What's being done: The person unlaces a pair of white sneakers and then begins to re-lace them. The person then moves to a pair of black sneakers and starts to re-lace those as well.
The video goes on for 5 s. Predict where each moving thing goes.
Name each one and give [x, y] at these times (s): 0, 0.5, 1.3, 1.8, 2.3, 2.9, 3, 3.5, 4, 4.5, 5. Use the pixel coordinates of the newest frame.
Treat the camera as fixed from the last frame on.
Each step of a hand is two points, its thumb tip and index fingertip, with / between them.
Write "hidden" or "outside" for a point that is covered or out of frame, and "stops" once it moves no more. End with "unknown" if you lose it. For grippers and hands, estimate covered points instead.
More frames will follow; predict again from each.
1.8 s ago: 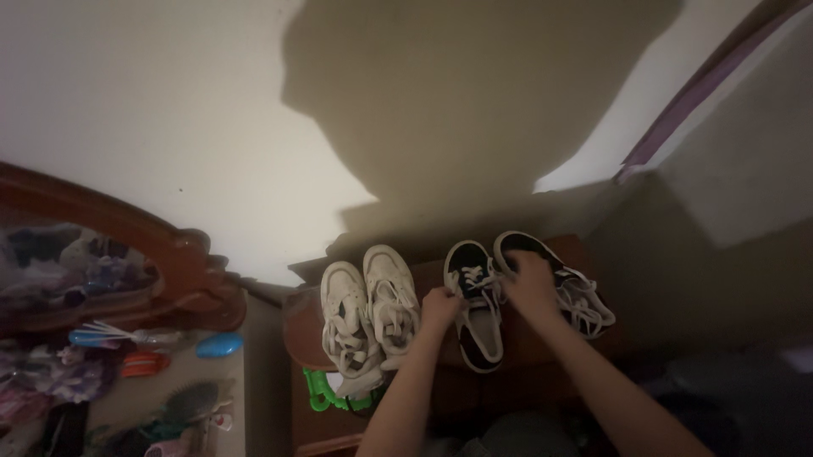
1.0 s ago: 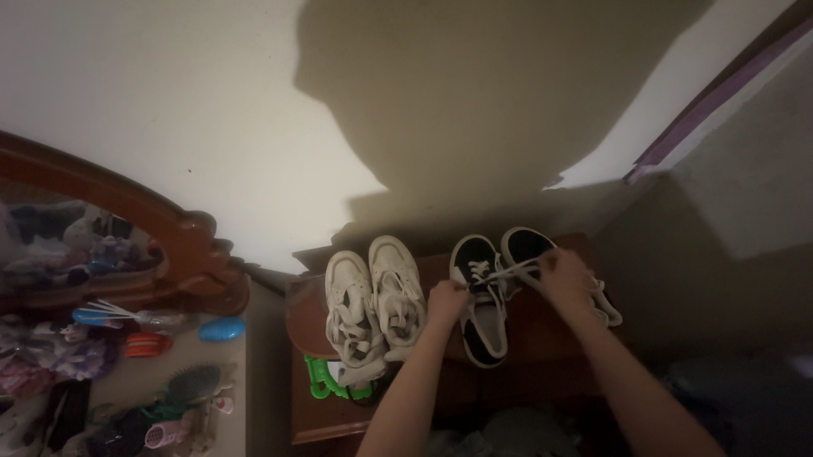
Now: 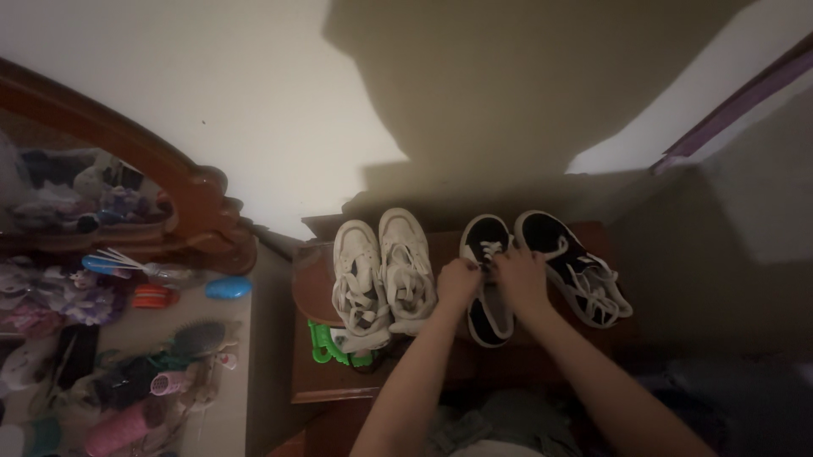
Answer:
white shoelace: [492, 254] [502, 256] [510, 257] [506, 255] [499, 257] [503, 261] [501, 260] [499, 257] [499, 257] [495, 255] [489, 252]
left hand: [476, 271]/[476, 266] [479, 272]/[476, 269] [488, 266]/[491, 259] [484, 271]/[486, 263] [484, 252]/[475, 250] [491, 262]/[482, 276] [482, 243]/[485, 253] [481, 228]/[488, 238] [501, 231]/[500, 239] [479, 222]/[484, 229] [437, 228]/[437, 230]
right hand: [499, 271]/[500, 264] [554, 244]/[559, 241] [511, 282]/[515, 276] [507, 275]/[510, 275] [506, 281]/[507, 278] [508, 282]/[512, 280] [508, 281]/[512, 278] [506, 280]/[512, 278] [504, 281]/[510, 280] [507, 281]/[512, 279] [510, 277]/[513, 276]

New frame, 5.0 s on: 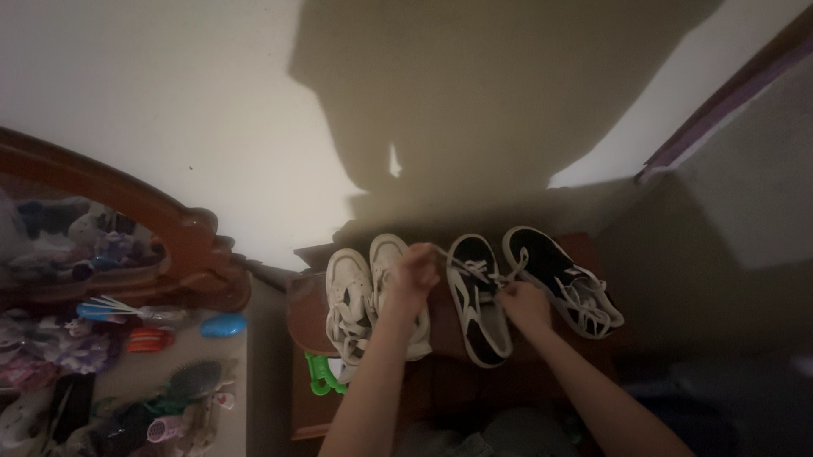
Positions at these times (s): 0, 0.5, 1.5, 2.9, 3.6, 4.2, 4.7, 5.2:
white shoelace: [478, 272] [474, 271] [497, 274] [484, 266] [481, 266] [477, 265] [478, 264] [476, 272]
left hand: [425, 248]/[426, 250] [400, 264]/[396, 269] [483, 285]/[482, 277] [448, 272]/[446, 273] [486, 291]/[475, 291] [474, 288]/[476, 286] [477, 284]/[478, 282] [452, 274]/[444, 270]
right hand: [499, 296]/[503, 296] [504, 289]/[510, 286] [505, 291]/[508, 292] [502, 289]/[509, 289] [491, 280]/[497, 274] [498, 278]/[492, 275] stops

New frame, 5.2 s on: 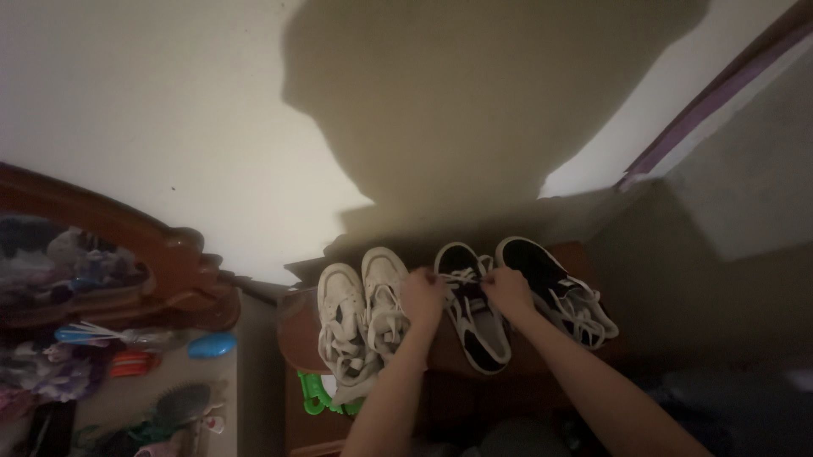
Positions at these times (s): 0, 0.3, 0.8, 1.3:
left hand: [439, 279]/[432, 275] [440, 277]/[435, 276] [467, 291]/[467, 287] [458, 290]/[460, 281]

